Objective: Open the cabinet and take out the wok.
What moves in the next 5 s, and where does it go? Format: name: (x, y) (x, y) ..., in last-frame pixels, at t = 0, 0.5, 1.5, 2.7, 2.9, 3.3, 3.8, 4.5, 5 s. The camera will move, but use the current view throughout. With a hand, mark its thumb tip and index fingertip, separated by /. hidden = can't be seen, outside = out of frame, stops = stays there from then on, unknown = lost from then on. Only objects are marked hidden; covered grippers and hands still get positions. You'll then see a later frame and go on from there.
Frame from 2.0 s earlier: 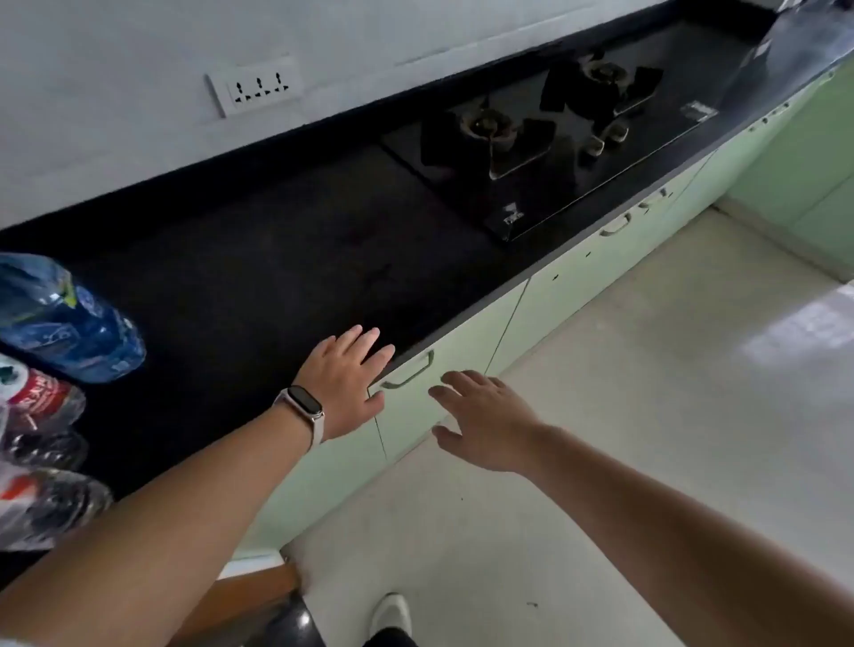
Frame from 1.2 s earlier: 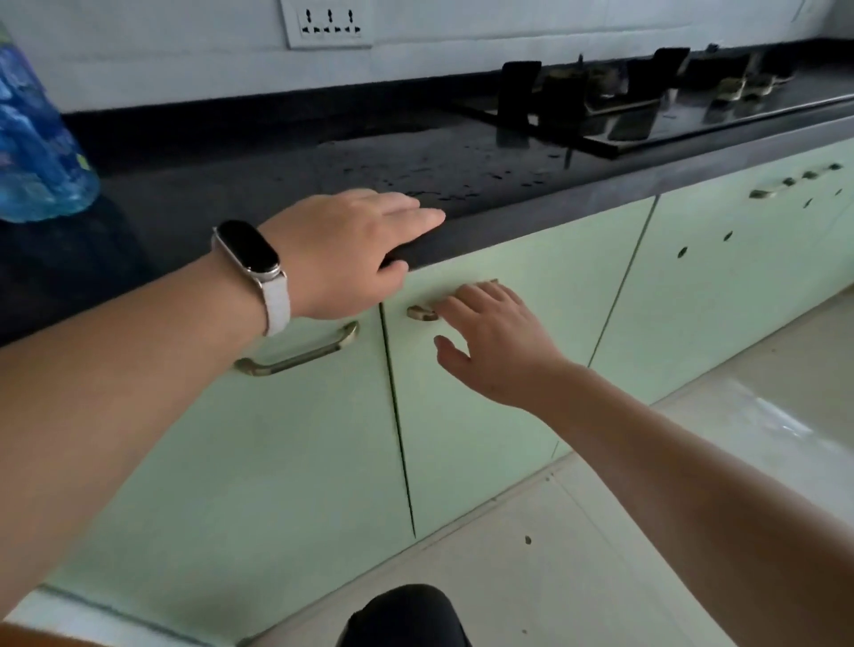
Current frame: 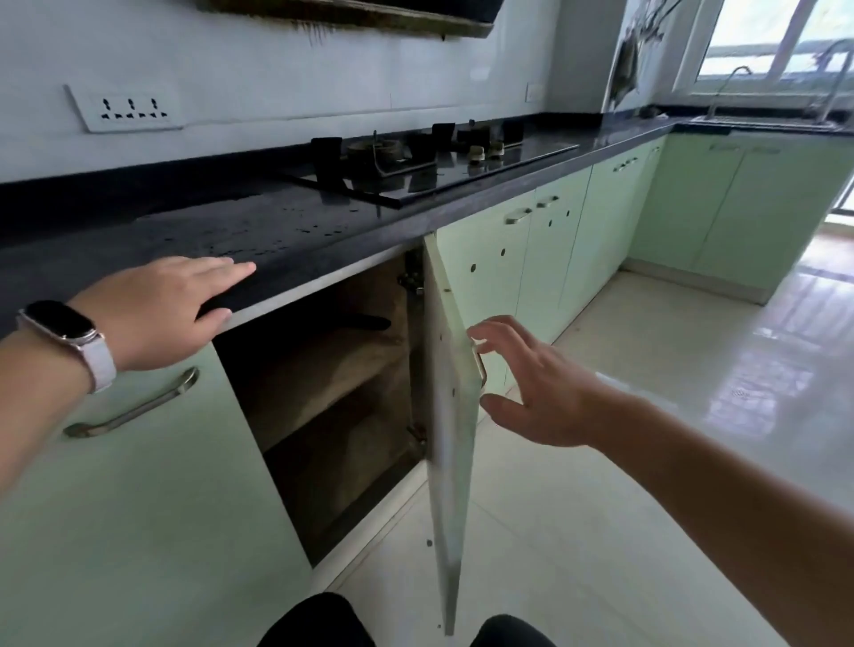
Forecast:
light green cabinet door: (451, 420) (468, 422) (523, 378) (509, 357) stops
black wok with long handle: (314, 320) (314, 320) (314, 320) (314, 320) (290, 329) (283, 333) (282, 336) (292, 339) (290, 339)
right hand: (478, 397)/(463, 336) (488, 391)/(487, 362) (593, 360)/(591, 327) (362, 334)/(369, 319) (353, 336)/(360, 320) (351, 331)/(358, 329) (365, 368)/(370, 366) (372, 394)/(374, 390) (347, 378)/(354, 372)

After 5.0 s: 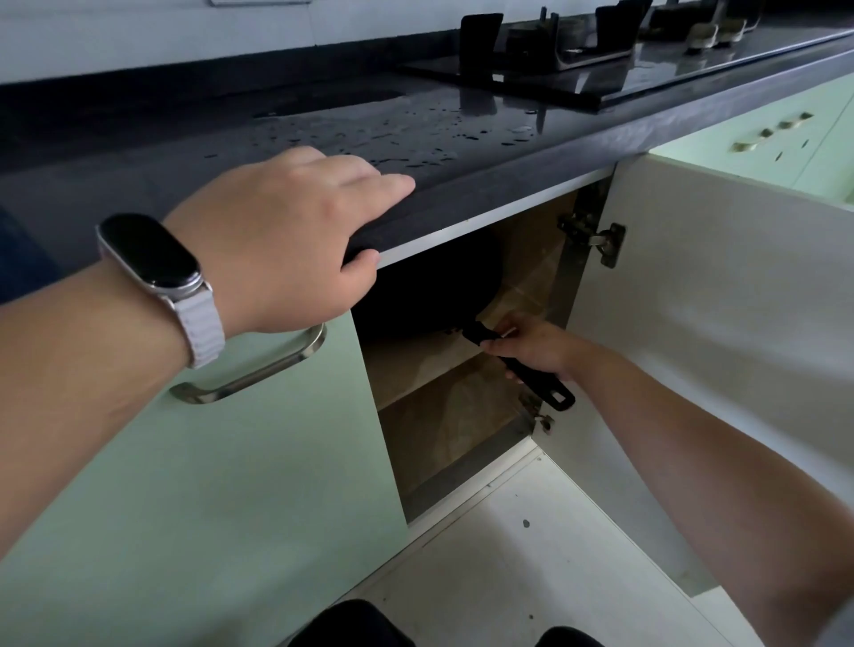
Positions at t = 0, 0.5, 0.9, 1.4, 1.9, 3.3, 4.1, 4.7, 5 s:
black wok with long handle: (416, 285) (427, 289) (438, 300) (436, 294) (440, 296) (525, 358) (581, 423) (644, 422) (789, 416)
left hand: (374, 241)/(409, 169) (374, 243)/(407, 172) (374, 242)/(406, 168) (374, 243)/(409, 169) (373, 243)/(407, 168) (367, 281)/(390, 216) (486, 498)/(455, 440) (535, 527)/(509, 454) (609, 591)/(585, 487)
right hand: (483, 346)/(490, 338) (476, 379)/(473, 353) (501, 422)/(490, 389) (477, 368)/(476, 378) (461, 380)/(464, 388) (562, 505)/(572, 510) (647, 598)/(659, 611) outside outside

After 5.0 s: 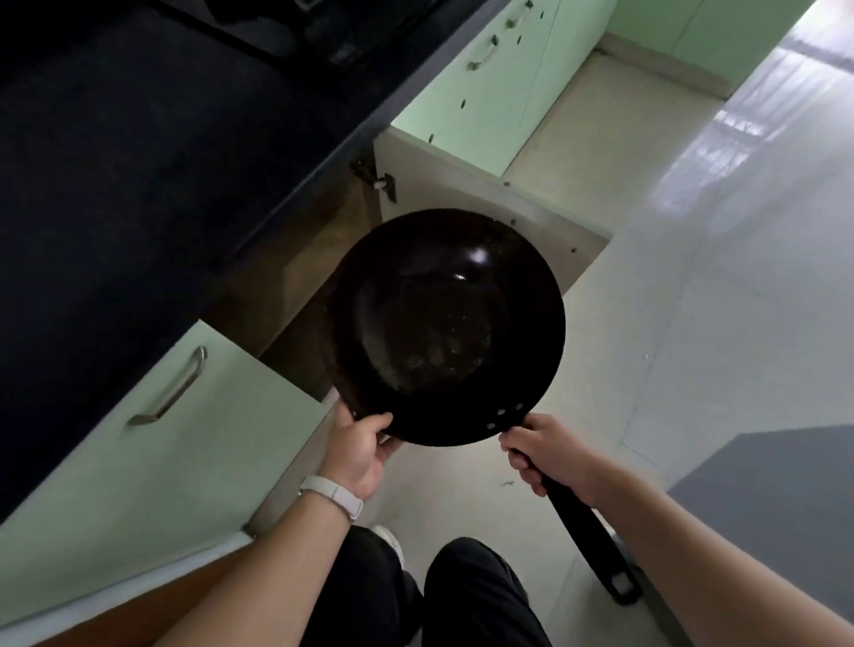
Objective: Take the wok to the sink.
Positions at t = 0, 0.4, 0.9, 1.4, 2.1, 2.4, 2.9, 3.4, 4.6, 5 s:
black wok with long handle: (444, 327) (476, 253) outside outside outside outside outside outside outside outside
left hand: (391, 417)/(377, 378) (382, 388)/(364, 320) (432, 235)/(409, 132) (607, 66)/outside outside outside outside outside outside outside
right hand: (506, 444)/(510, 447) (563, 450)/(572, 456) (719, 344)/(736, 353) (841, 134)/outside outside outside outside outside outside outside

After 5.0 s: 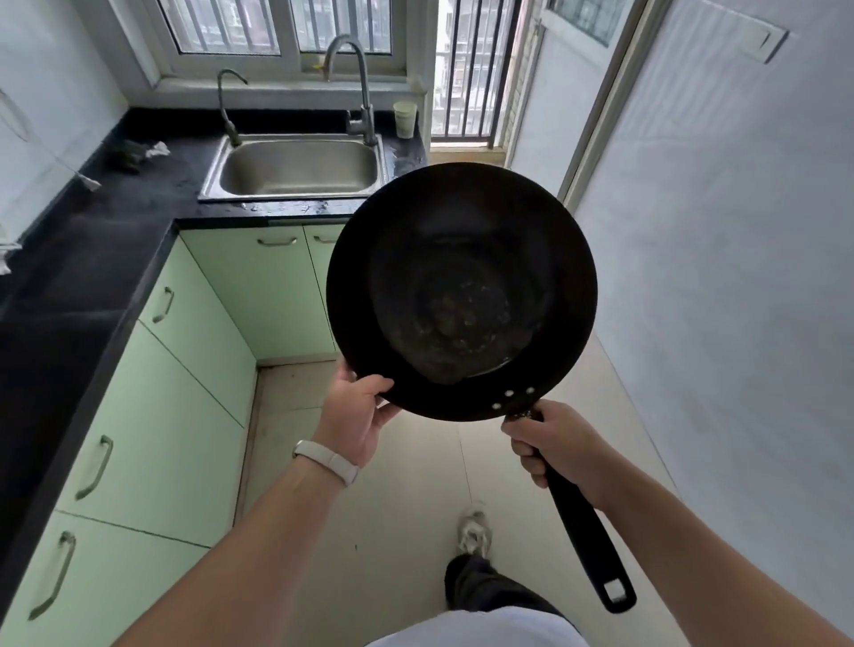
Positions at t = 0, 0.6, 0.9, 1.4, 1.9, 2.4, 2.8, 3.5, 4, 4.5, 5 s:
black wok with long handle: (462, 292) (454, 129) (431, 100) (375, 77) (345, 62) (365, 72) (377, 85) (388, 113) (362, 125) (313, 127) (306, 143)
left hand: (390, 387)/(380, 339) (404, 209)/(391, 179) (387, 178)/(377, 149) (335, 137)/(329, 115) (310, 121)/(305, 98) (338, 122)/(328, 101) (356, 131)/(343, 115) (368, 153)/(359, 140) (343, 163)/(333, 152) (297, 163)/(285, 156) (259, 153)/(243, 146)
right hand: (508, 431)/(516, 437) (500, 233)/(504, 227) (475, 194)/(481, 193) (405, 146)/(404, 153) (373, 129)/(374, 132) (398, 125)/(402, 127) (413, 129)/(418, 130) (424, 149)/(428, 150) (397, 153)/(401, 154) (351, 153)/(355, 155) (343, 164)/(346, 163)

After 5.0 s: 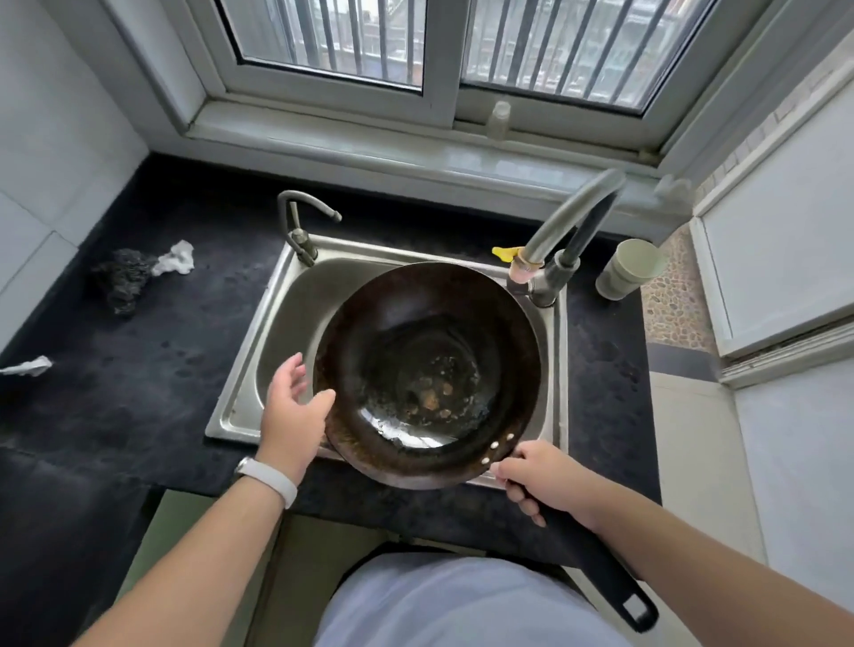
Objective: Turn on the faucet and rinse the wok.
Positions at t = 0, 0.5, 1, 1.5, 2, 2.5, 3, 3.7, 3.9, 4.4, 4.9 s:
black wok with long handle: (428, 375) (429, 367) (427, 357) (433, 352) (437, 352) (439, 354) (437, 353) (435, 351) (435, 352) (433, 349) (407, 326)
metal faucet lever: (518, 287) (518, 287) (524, 286) (519, 285) (521, 283) (522, 280) (526, 278) (529, 275) (531, 276) (538, 274) (538, 274)
left hand: (329, 391)/(303, 355) (489, 299)/(490, 278) (547, 287)/(535, 280) (531, 286)/(529, 286) (526, 287)/(522, 286) (522, 288)/(521, 287) (521, 286)/(520, 284) (519, 289)/(517, 286) (517, 291)/(514, 283) (486, 283)/(488, 282) (366, 337)/(359, 308)
right hand: (496, 470)/(506, 484) (501, 449)/(513, 459) (498, 436)/(507, 444) (501, 433)/(509, 437) (504, 433)/(510, 438) (506, 434)/(510, 438) (504, 436)/(508, 439) (502, 432)/(505, 435) (502, 432)/(507, 436) (501, 430)/(507, 436) (485, 413)/(490, 419)

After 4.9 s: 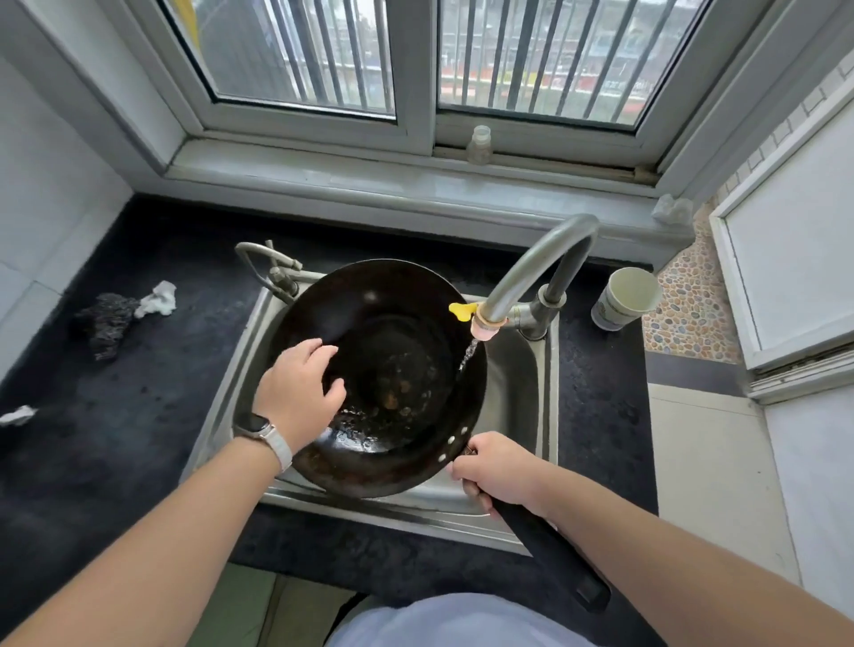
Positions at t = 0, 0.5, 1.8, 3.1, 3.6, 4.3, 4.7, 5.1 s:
black wok with long handle: (374, 378) (394, 346) (464, 371) (388, 363) (372, 351) (354, 362) (339, 383) (366, 409)
left hand: (336, 385)/(330, 354) (298, 385)/(272, 347) (379, 393)/(388, 382) (299, 410)/(299, 389) (292, 422)/(277, 389) (282, 457)/(273, 435) (260, 483)/(248, 453) (273, 487)/(281, 464)
right hand: (456, 472)/(461, 480) (470, 460)/(484, 472) (537, 500)/(532, 517) (488, 451)/(495, 460) (484, 422)/(484, 427) (476, 408)/(473, 411) (466, 425)/(466, 428) (488, 458)/(485, 463)

